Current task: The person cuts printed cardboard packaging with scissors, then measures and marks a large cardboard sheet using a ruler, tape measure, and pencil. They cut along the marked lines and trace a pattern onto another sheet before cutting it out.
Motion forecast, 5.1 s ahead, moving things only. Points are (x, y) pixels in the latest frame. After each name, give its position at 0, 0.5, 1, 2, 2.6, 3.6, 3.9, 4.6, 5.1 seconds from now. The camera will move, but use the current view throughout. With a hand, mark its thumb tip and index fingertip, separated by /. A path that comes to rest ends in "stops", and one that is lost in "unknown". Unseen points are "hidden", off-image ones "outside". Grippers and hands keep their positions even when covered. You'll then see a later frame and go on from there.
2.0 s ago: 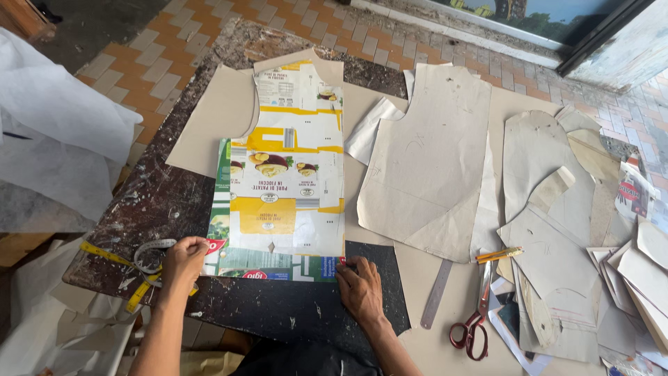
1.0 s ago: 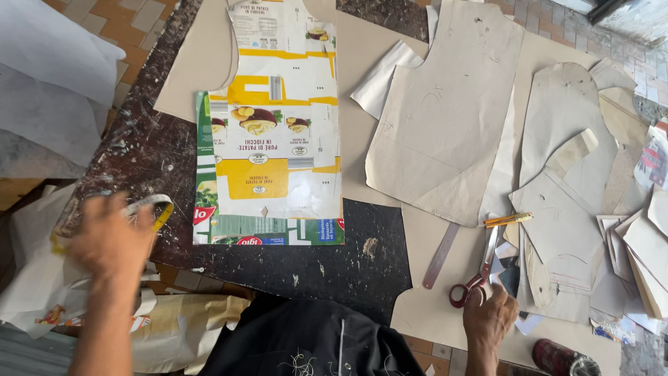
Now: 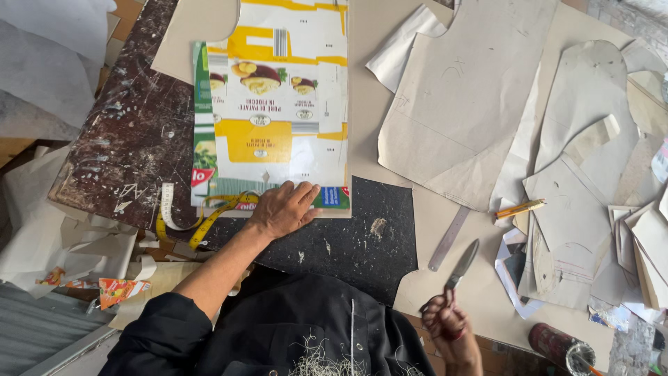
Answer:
red-handled scissors: (452, 284) (361, 258) (350, 257) (345, 236) (344, 218) (339, 201) (341, 176) (342, 159) (342, 138)
yellow tape measure: (198, 221) (208, 222) (208, 218) (195, 205) (202, 172) stops
left hand: (320, 211)/(314, 188) (315, 210)/(317, 190) (317, 210)/(320, 189) (296, 170)/(283, 162) (289, 151)/(281, 123) stops
right hand: (445, 311)/(437, 303) (361, 272)/(360, 290) (349, 279)/(352, 297) (336, 253)/(345, 275) (338, 238)/(344, 262) (333, 216)/(339, 240) (338, 192)/(339, 219) (337, 172)/(339, 202) (336, 158)/(340, 186)

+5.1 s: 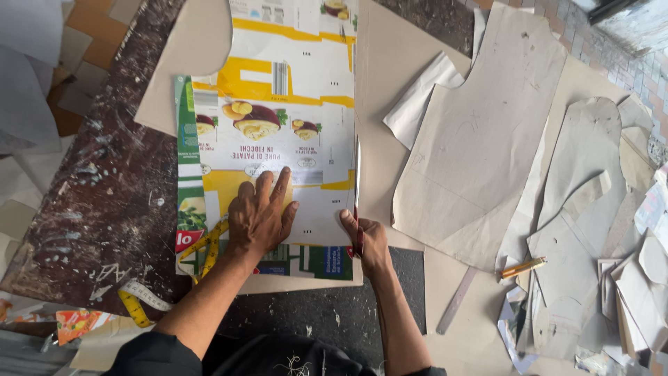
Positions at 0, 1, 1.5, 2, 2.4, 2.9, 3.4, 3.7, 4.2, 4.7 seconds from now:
printed cardboard pattern piece: (274, 134) (274, 134) (273, 131) (273, 131) (271, 135) (274, 148) (267, 157) (337, 161) (318, 113) (324, 115)
red-handled scissors: (357, 207) (357, 183) (356, 169) (356, 182) (354, 199) (355, 214) (372, 239) (391, 276) (373, 312) (293, 310)
left hand: (293, 204)/(284, 172) (294, 206)/(282, 172) (293, 205)/(281, 171) (294, 204)/(280, 170) (341, 187)/(309, 149) (361, 201)/(335, 132) (337, 189)/(343, 158) (307, 227)/(317, 221) (236, 210)/(241, 191) (237, 187)/(258, 159)
right hand: (345, 219)/(342, 240) (342, 187)/(343, 211) (342, 169)/(345, 199) (349, 189)/(338, 208) (339, 215)/(332, 214) (352, 235)/(335, 219) (356, 259)/(352, 253) (378, 293)/(373, 287) (357, 331)/(353, 327) (309, 328)/(295, 344)

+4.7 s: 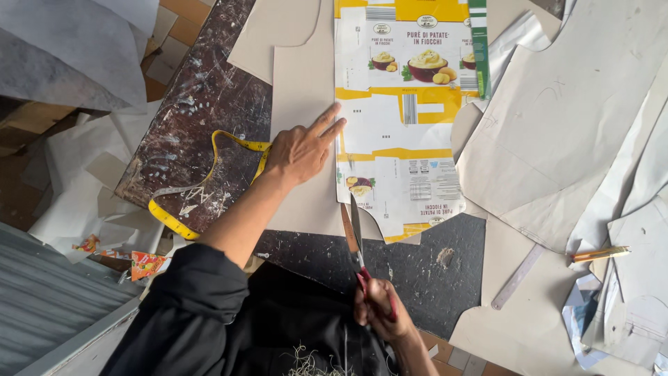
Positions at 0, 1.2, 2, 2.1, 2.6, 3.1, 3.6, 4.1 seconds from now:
red-handled scissors: (361, 266) (344, 240) (340, 225) (340, 222) (342, 222) (344, 214) (343, 197) (343, 179)
left hand: (319, 147)/(339, 122) (327, 149)/(342, 124) (326, 148)/(339, 121) (326, 151)/(339, 124) (343, 189)/(340, 185) (339, 192)/(336, 188) (334, 193)/(332, 188) (333, 190)/(330, 184)
right hand: (377, 284)/(361, 300) (340, 260)/(339, 278) (334, 238)/(334, 255) (334, 238)/(335, 255) (334, 238)/(337, 252) (334, 228)/(334, 241) (335, 213)/(334, 226) (336, 193)/(335, 208)

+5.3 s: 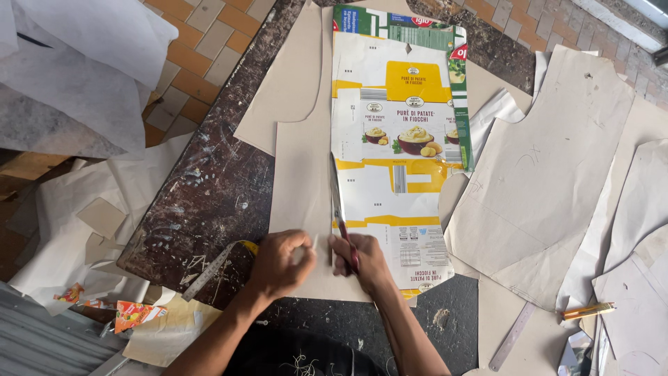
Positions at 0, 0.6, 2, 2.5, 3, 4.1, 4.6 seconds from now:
printed cardboard pattern piece: (397, 146) (397, 146) (332, 171) (311, 147) stops
red-handled scissors: (340, 219) (465, 260) stops
yellow tape measure: (228, 256) (228, 256) (228, 256) (185, 288) (151, 313) (225, 191) (224, 210)
steel ruler: (511, 336) (511, 336) (509, 317) (506, 307) (474, 303) (394, 207) (394, 209)
thin cardboard strip: (314, 242) (264, 253) (288, 303) (288, 303) (288, 303) hidden hidden
left hand: (313, 246)/(305, 258) (296, 268)/(286, 282) (291, 257)/(272, 243) (223, 277)/(208, 276) (171, 157)/(149, 150) (366, 209)/(365, 156) (365, 205)/(362, 153)
right hand: (333, 237)/(336, 252) (425, 292)/(412, 244) (481, 326)/(492, 333) (482, 331)/(490, 340) (435, 344)/(440, 348) (374, 281)/(382, 276) (375, 280)/(382, 276)

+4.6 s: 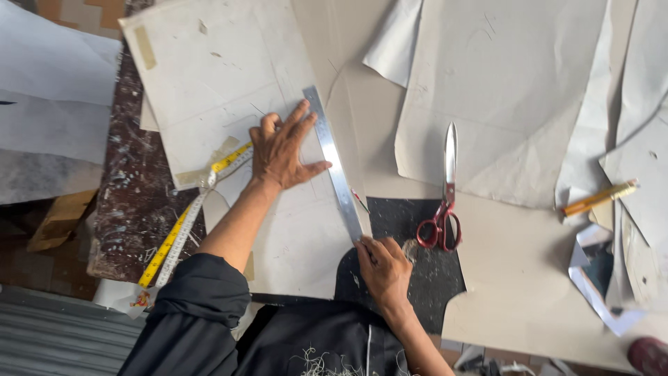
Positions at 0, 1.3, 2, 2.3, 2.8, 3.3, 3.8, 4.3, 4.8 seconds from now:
steel ruler: (334, 167) (333, 163) (334, 164) (335, 165) (332, 164) (332, 164) (336, 164) (344, 160) (360, 150)
yellow pencils: (599, 198) (599, 198) (599, 198) (609, 173) (390, 160) (344, 132) (356, 150) (422, 194) (408, 212)
left hand: (332, 168)/(310, 115) (331, 162)/(312, 114) (334, 181)/(314, 118) (333, 183)/(310, 122) (334, 184)/(308, 115) (335, 186)/(308, 115) (337, 184)/(310, 115) (346, 176)/(319, 110) (349, 268)/(327, 204)
right hand: (358, 242)/(364, 236) (356, 243)/(361, 236) (442, 224)/(438, 217) (627, 171)/(636, 169) (396, 148)/(386, 146) (340, 120)/(335, 116) (344, 136)/(343, 137) (417, 194)/(420, 169) (429, 228)/(450, 223)

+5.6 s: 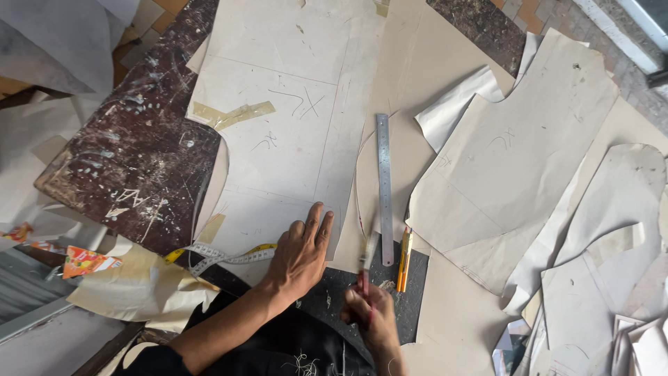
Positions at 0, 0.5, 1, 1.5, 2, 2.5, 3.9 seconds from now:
printed cardboard pattern piece: (284, 115) (286, 127) (286, 129) (280, 136) (278, 142) (277, 146) (265, 128)
red-handled scissors: (363, 274) (351, 239) (355, 244) (358, 229) (357, 231) (356, 239) (402, 204)
left hand: (321, 256)/(326, 214) (330, 269)/(326, 221) (331, 266)/(328, 225) (327, 276)/(325, 232) (325, 278)/(326, 235) (323, 281)/(326, 241) (300, 265)/(316, 242)
right hand: (352, 292)/(348, 296) (342, 247)/(336, 261) (348, 252)/(346, 267) (349, 241)/(348, 258) (346, 239)/(343, 250) (343, 237)/(338, 239) (392, 241)/(400, 227)

